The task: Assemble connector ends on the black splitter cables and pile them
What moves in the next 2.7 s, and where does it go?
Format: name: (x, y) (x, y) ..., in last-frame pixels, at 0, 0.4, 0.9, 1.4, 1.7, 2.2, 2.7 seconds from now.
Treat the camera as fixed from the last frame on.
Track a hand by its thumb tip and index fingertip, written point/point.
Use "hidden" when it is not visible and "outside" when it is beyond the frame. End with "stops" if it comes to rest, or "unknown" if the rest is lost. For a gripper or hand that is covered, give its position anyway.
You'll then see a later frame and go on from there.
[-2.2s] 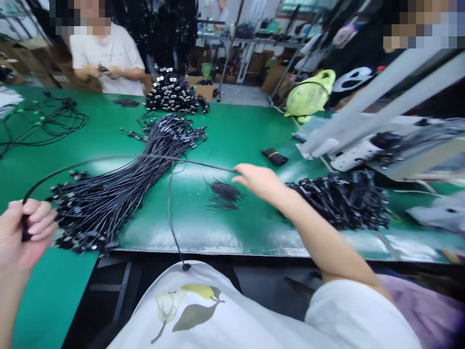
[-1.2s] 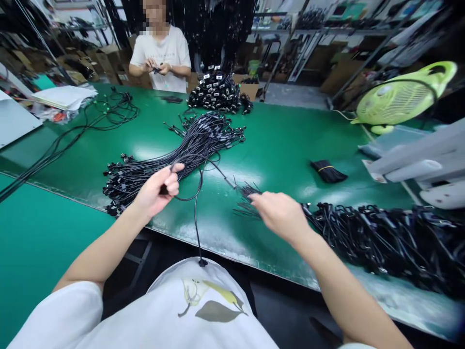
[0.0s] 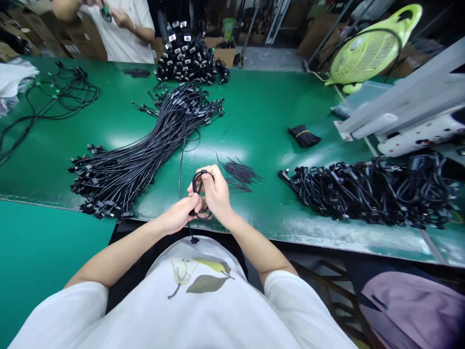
black splitter cable: (199, 192) (205, 190) (207, 197) (197, 199) (209, 216) (215, 213) (219, 200)
left hand: (200, 193)/(196, 213) (210, 196)/(214, 203) (211, 201)/(211, 213) (206, 196)/(200, 205) (210, 215)/(203, 222) (219, 218)/(214, 223) (220, 205)/(217, 213)
right hand: (204, 172)/(200, 178) (208, 167)/(206, 171) (214, 163)/(206, 175) (211, 192)/(206, 185) (206, 219)/(212, 216) (216, 216)/(220, 215) (253, 187)/(249, 188)

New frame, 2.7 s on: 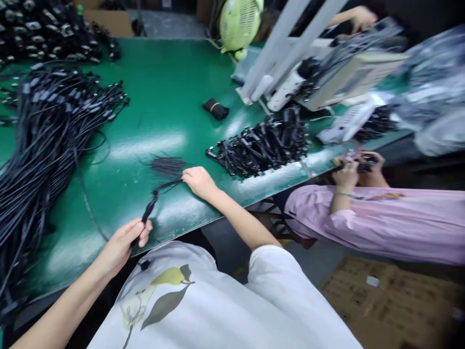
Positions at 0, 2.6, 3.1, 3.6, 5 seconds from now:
black splitter cable: (146, 214) (117, 219) (127, 208) (137, 198) (258, 136)
black splitter cable: (84, 192) (84, 192) hidden hidden (57, 223)
right hand: (184, 178)/(183, 179) (123, 219)/(133, 222) (130, 231)/(135, 229) (155, 218)/(160, 218) (240, 141)/(243, 132)

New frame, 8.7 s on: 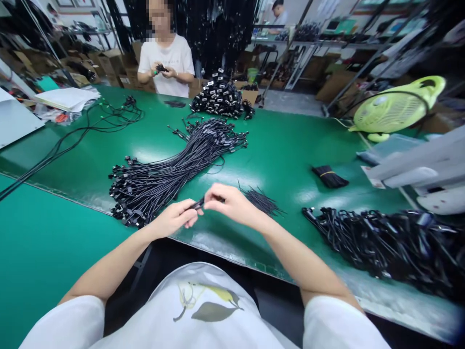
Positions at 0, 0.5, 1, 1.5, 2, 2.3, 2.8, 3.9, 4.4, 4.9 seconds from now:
black splitter cable: (201, 204) (203, 207) (214, 210) (225, 226) (240, 222) (239, 238) (234, 209) (205, 234) (212, 219) (219, 203)
left hand: (199, 210)/(201, 216) (199, 207)/(194, 223) (215, 214)/(218, 222) (224, 215)/(228, 233) (247, 224)/(236, 234) (243, 243)/(235, 248) (238, 216)/(229, 223) (218, 233)/(214, 234) (224, 227)/(222, 228) (225, 224)/(222, 229)
right hand: (203, 200)/(207, 202) (213, 187)/(200, 187) (218, 190)/(210, 194) (240, 186)/(227, 190) (245, 224)/(239, 213) (243, 241)/(242, 245) (277, 203)/(271, 204) unknown

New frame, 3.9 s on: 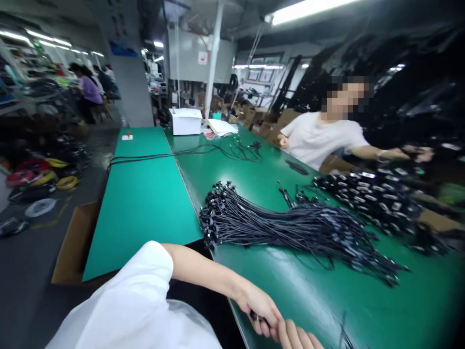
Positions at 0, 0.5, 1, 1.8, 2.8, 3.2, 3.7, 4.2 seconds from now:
black splitter cable: (260, 318) (284, 316) (312, 313) (308, 318) outside hidden hidden hidden
left hand: (277, 339)/(276, 336) (285, 342)/(283, 340) outside/(297, 348) (306, 323)/outside (290, 309)/(324, 311) (263, 243)/(273, 233) (251, 217)/(248, 218) (316, 236)/(321, 208)

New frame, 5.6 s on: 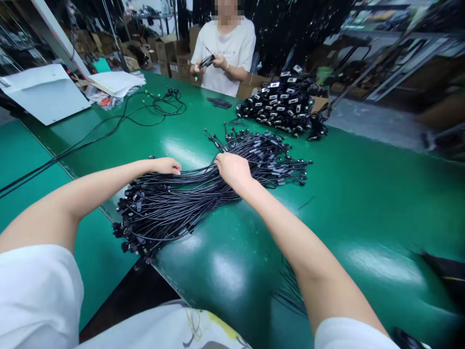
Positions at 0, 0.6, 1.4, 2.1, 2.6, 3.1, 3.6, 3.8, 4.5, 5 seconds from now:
black splitter cable: (198, 171) (173, 159) (152, 170) (208, 224) (215, 230) (207, 214) (214, 221) (216, 222) (223, 321) (222, 332)
left hand: (180, 173)/(179, 176) (150, 157)/(153, 156) (33, 167)/(63, 166) (125, 227)/(140, 231) (124, 258)/(143, 251) (140, 237)/(158, 209) (169, 242)/(184, 210) (165, 249)/(183, 206) (221, 325)/(220, 330) (223, 335)/(209, 341)
right hand: (216, 160)/(217, 163) (203, 153)/(199, 152) (192, 218)/(191, 217) (306, 261)/(289, 249) (336, 293)/(316, 269) (302, 316)/(286, 286) (267, 324)/(259, 303) (276, 318)/(266, 297) (265, 315)/(243, 310) (238, 337)/(223, 312)

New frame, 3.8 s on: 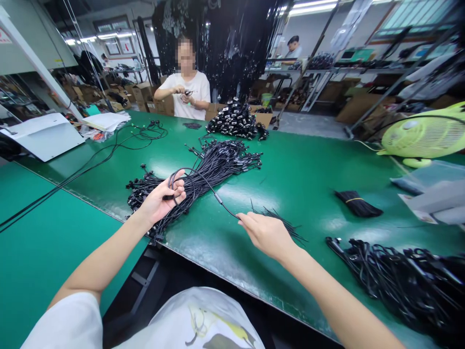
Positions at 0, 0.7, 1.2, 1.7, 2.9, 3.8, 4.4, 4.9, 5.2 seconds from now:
black splitter cable: (200, 177) (212, 222) (216, 240) (223, 253) (250, 264) (239, 241) (242, 234) (210, 261) (216, 260)
black twist tie: hidden hidden hidden hidden hidden (297, 228) (237, 245) hidden hidden
left hand: (175, 193)/(181, 172) (210, 218)/(212, 228) (218, 246)/(212, 259) (228, 259)/(231, 267) (253, 263)/(255, 278) (241, 247)/(240, 253) (240, 239)/(241, 240) (227, 264)/(224, 259) (229, 262)/(226, 257)
right hand: (242, 222)/(239, 221) (231, 210)/(224, 223) (220, 224)/(214, 228) (225, 219)/(218, 229) (257, 226)/(255, 240) (306, 228)/(299, 227) (237, 249)/(233, 251) (228, 258)/(227, 256) (230, 261)/(237, 262)

